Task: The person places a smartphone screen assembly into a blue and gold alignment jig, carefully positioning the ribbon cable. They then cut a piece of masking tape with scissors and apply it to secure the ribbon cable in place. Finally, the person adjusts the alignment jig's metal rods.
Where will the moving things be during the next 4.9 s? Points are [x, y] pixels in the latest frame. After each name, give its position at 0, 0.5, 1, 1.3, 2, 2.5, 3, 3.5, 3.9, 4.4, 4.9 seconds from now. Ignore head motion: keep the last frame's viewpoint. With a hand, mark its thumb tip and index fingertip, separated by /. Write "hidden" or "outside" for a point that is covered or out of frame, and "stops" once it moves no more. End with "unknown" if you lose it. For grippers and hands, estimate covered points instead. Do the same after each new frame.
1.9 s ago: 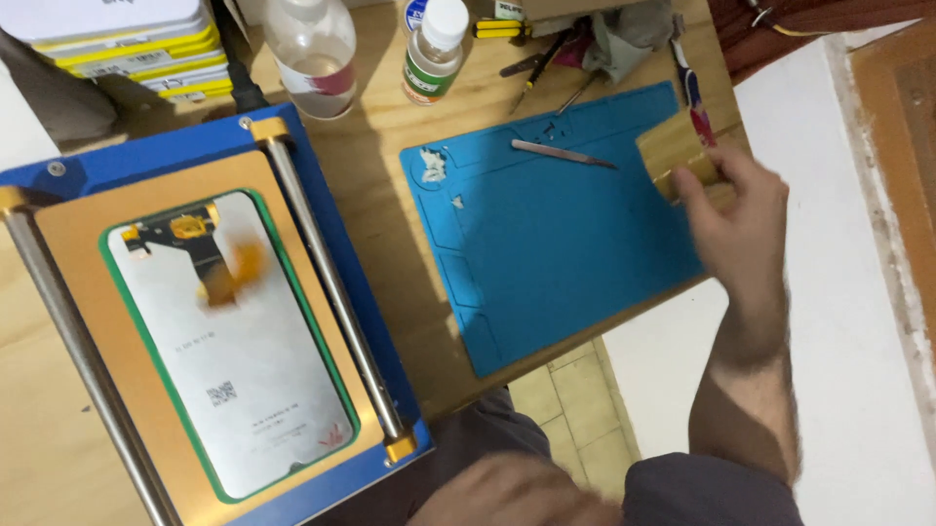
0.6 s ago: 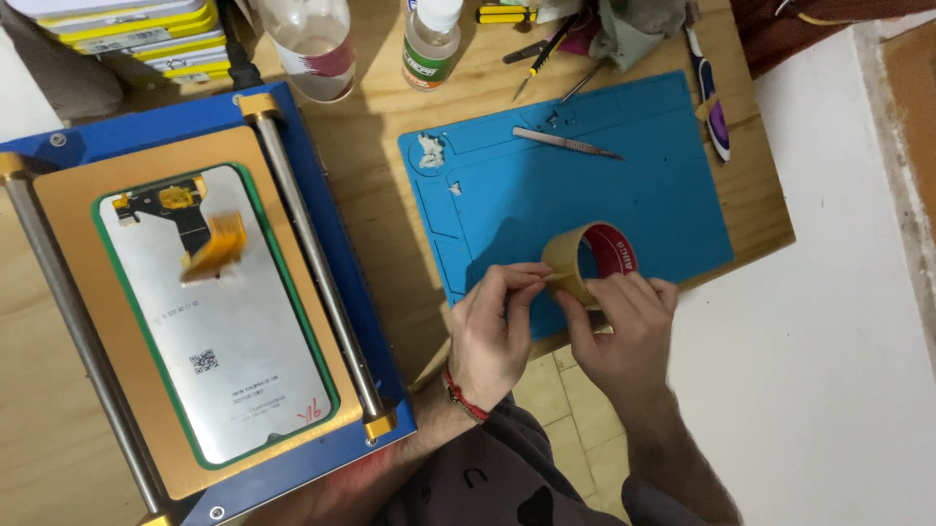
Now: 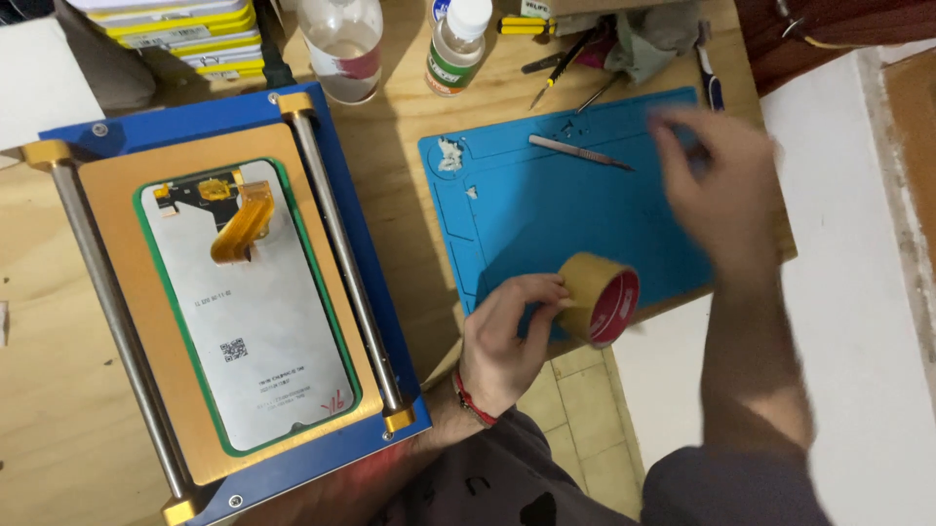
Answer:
brown tape roll: [598, 298] [582, 305] [576, 305] [576, 306] [577, 303] [592, 284] [547, 225] [553, 219] [605, 277] [592, 274] [573, 249]
pink-handled scissors: [578, 53] [589, 72] [573, 77] [563, 64] [613, 45] [779, 242] [569, 365] [564, 382] [714, 304] [651, 166] [609, 352]
yellow and black pry tool: [560, 67] [566, 81] [553, 103] [567, 140] stops
left hand: [549, 296]/[559, 294] [534, 297]/[545, 298] [537, 297]/[543, 299] [539, 296]/[545, 298] [533, 293]/[542, 295] [540, 283]/[535, 280] [516, 270]/[519, 275] [512, 275]/[519, 283] [550, 291]/[562, 291] [535, 281]/[528, 283] [524, 274]/[529, 276]
right hand: [663, 130]/[653, 123] [600, 43]/[597, 35] [601, 68]/[590, 29] [594, 59]/[586, 35] [623, 33]/[629, 18] [765, 278]/[735, 257] [563, 382]/[543, 381] [564, 400]/[546, 392] [671, 359]/[653, 278] [622, 177]/[611, 160] [616, 391]/[583, 388]

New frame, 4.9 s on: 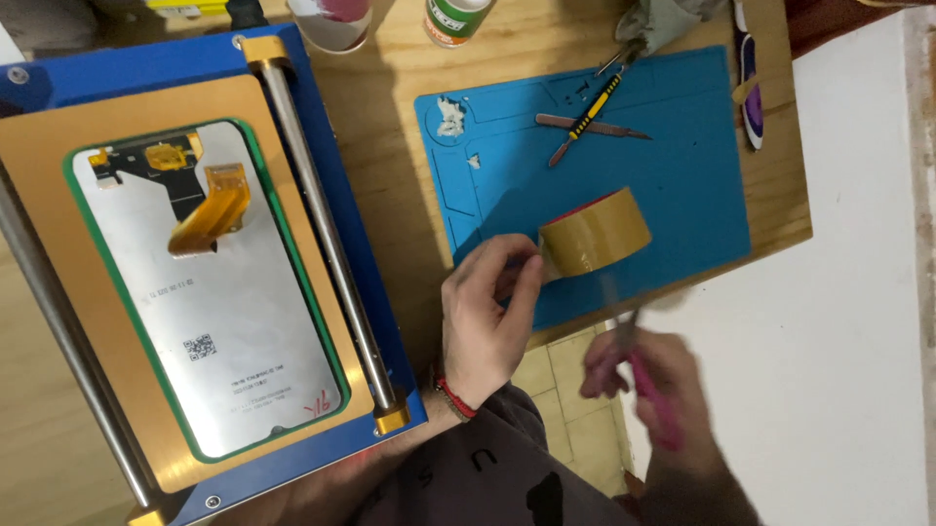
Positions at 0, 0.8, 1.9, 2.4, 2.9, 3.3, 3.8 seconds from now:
brown tape roll: [594, 232] [605, 236] [600, 233] [592, 212] stops
pink-handled scissors: [629, 351] [569, 311] [564, 314] [571, 329] [582, 299] [573, 278] [572, 275]
right hand: [638, 396]/[594, 383] [568, 333]/[542, 331] [566, 338]/[546, 340] [576, 353]/[552, 346] [586, 320]/[568, 318] [578, 299]/[560, 295] [578, 296]/[556, 287]

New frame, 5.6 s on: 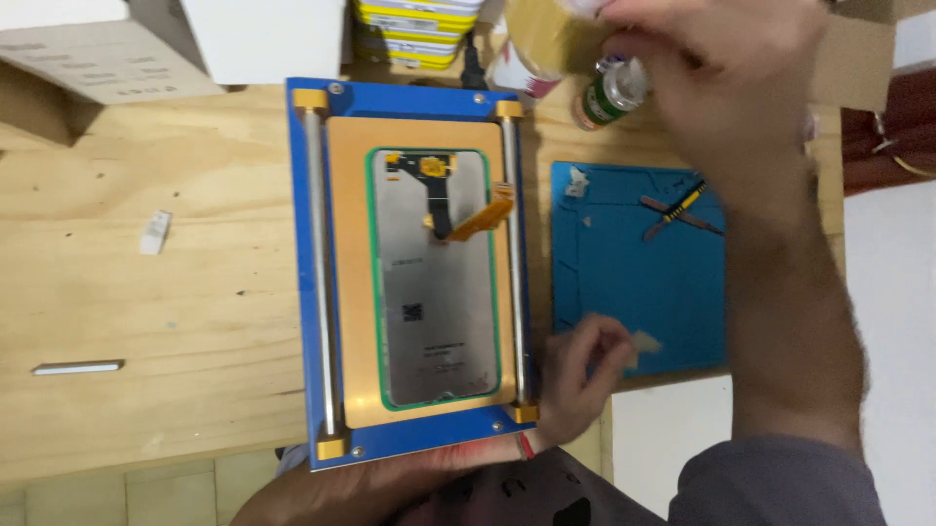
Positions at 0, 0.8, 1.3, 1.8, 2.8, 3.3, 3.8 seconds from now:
cut piece of tan tape: [643, 345] [630, 381] [615, 421] [721, 366] [450, 248] [463, 256] [443, 271]
orange and black ribbon cable: [477, 221] [477, 221] [477, 221] [435, 255] [463, 293] [474, 285] [478, 292]
left hand: [625, 346]/[629, 350] outside/[585, 498] [445, 500]/[411, 407] [384, 443]/[435, 164] [524, 508]/[459, 324] [550, 513]/[465, 333] [478, 431]/[467, 331]

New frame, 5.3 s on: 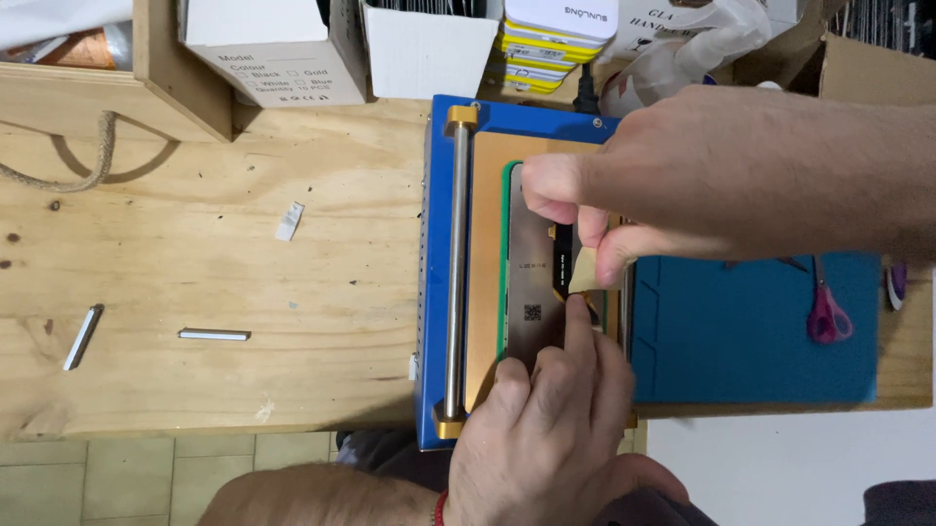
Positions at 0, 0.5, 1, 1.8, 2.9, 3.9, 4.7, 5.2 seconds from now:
cut piece of tan tape: [586, 270] [571, 273] [565, 271] [559, 284] stops
left hand: [673, 451]/[597, 339] [600, 405]/[595, 403] [598, 399]/[592, 407] [600, 419]/[592, 409] [691, 493]/[587, 401] [607, 471]/[528, 328] [594, 433]/[509, 324] [549, 373]/[547, 261]
right hand: [597, 268]/[571, 218] [579, 268]/[569, 234] [569, 264]/[573, 237] [549, 274]/[545, 255] [522, 264]/[574, 203] [658, 294]/[615, 278] [646, 339]/[607, 291] [686, 354]/[610, 277]

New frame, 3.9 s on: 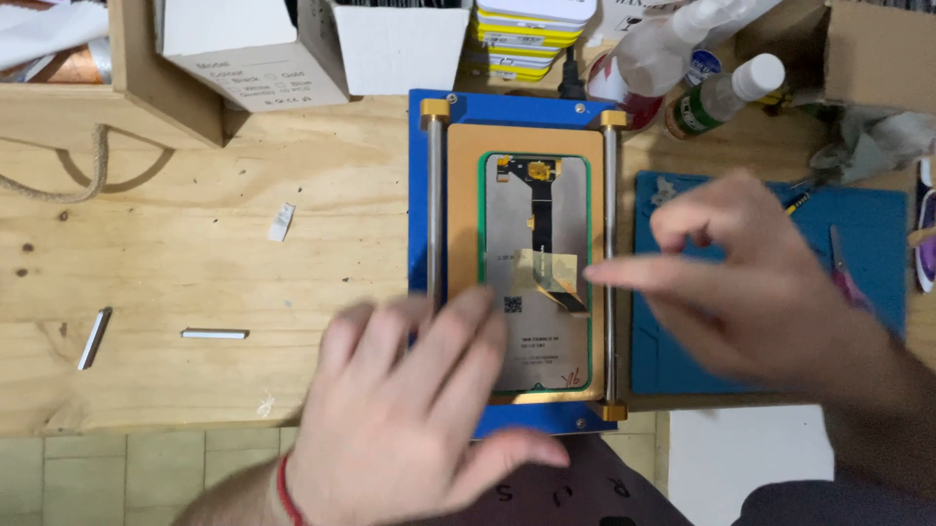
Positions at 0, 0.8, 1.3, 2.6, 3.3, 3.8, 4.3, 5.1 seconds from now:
left hand: [575, 463]/[501, 320] [561, 425]/[481, 317] [505, 365]/[517, 253] [516, 324]/[503, 198] [512, 325]/[501, 208] [503, 329]/[501, 204] [500, 327]/[506, 197] [499, 291]/[501, 219]
right hand: [637, 283]/[593, 268] [631, 329]/[589, 281] [662, 343]/[592, 267] [684, 300]/[582, 222] [701, 344]/[605, 245] [656, 312]/[583, 224] [645, 343]/[582, 235] [606, 351]/[564, 227]

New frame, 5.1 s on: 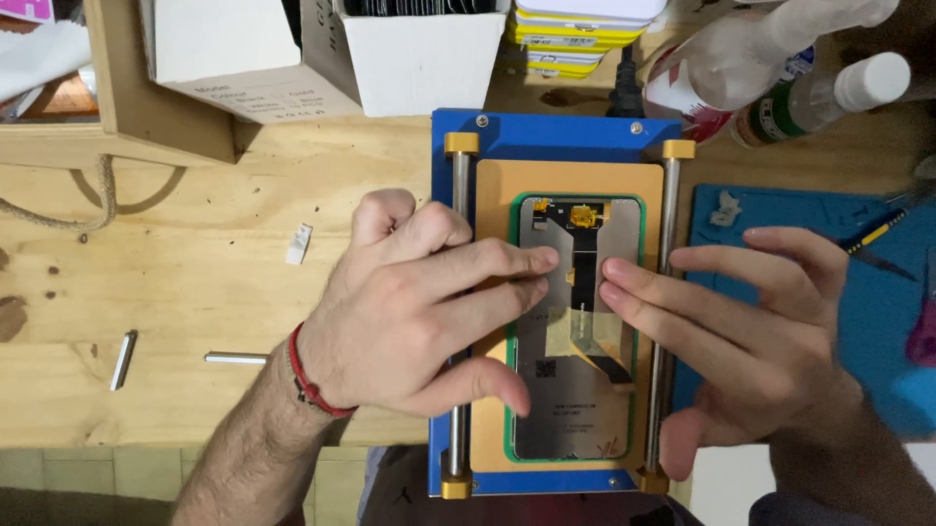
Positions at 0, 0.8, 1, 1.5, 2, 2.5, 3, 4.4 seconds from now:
left hand: [532, 408]/[536, 287] outside/[509, 434] outside/[538, 423] [540, 505]/[577, 283] [558, 495]/[573, 288] [359, 160]/[407, 228] [427, 178]/[418, 222] [281, 259]/[264, 249]
right hand: [656, 472]/[609, 291] [657, 494]/[603, 443] [679, 516]/[608, 445] [744, 468]/[633, 251] [723, 465]/[622, 253] [736, 206]/[696, 263] [674, 212]/[675, 279] [676, 210]/[674, 256]

